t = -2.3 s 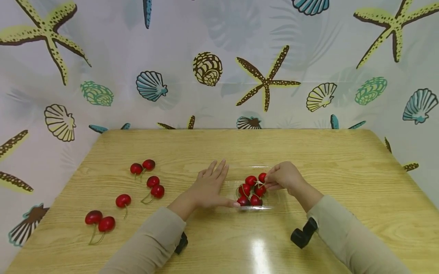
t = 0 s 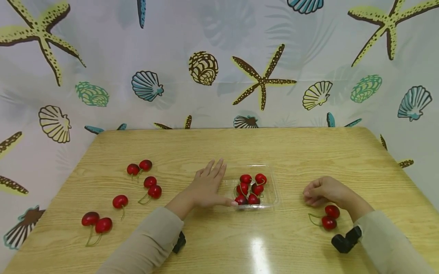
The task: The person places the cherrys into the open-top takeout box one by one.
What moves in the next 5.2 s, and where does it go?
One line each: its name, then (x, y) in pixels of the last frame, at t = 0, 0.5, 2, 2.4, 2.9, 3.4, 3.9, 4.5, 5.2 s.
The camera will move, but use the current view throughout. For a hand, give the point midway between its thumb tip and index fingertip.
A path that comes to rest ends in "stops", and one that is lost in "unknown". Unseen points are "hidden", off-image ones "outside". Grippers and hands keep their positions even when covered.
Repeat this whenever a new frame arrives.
pair of red cherries: (331, 217) (331, 217) (336, 223) (333, 221) (323, 221) (311, 213) (302, 206) (286, 197) (268, 190)
right hand: (284, 189) (289, 193) (296, 206) (293, 203) (291, 200) (283, 193) (276, 188) (264, 177) (250, 170)

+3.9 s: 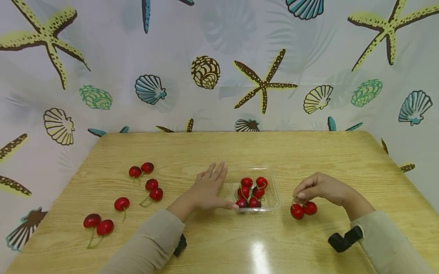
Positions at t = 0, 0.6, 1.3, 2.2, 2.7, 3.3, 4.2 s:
pair of red cherries: (303, 209) (288, 199) (269, 192) (262, 199) stops
right hand: (278, 191) (265, 180) (251, 173) (240, 180) (236, 179) (235, 178) (242, 173)

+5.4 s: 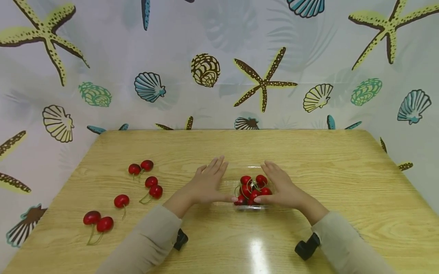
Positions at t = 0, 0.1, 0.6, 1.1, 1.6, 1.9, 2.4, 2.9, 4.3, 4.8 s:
left hand: (220, 174) (219, 174) (208, 173) (197, 172) (185, 174) (179, 176) (168, 181) (156, 182) (147, 188) (148, 190)

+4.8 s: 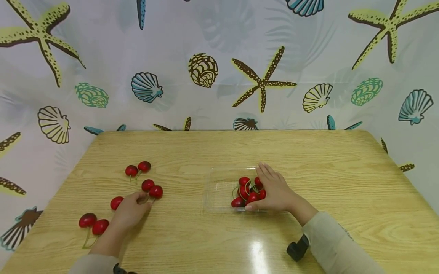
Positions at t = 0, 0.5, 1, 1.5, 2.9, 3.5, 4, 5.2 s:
pair of red cherries: (152, 189) (153, 189) (153, 188) (155, 184) (191, 176) (208, 177) (215, 179) (225, 182)
left hand: (146, 192) (146, 198) (146, 196) (147, 191) (176, 184) (191, 185) (197, 184) (207, 178)

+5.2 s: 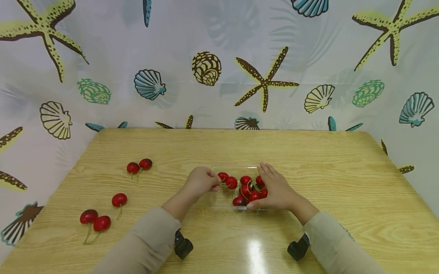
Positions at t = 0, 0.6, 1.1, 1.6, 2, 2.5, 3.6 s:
left hand: (208, 176) (212, 178) (214, 180) (210, 179) (206, 180) (193, 182) (150, 192)

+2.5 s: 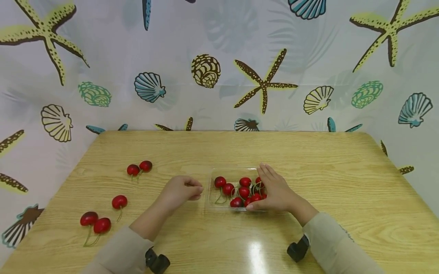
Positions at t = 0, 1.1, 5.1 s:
left hand: (193, 183) (150, 193) unknown

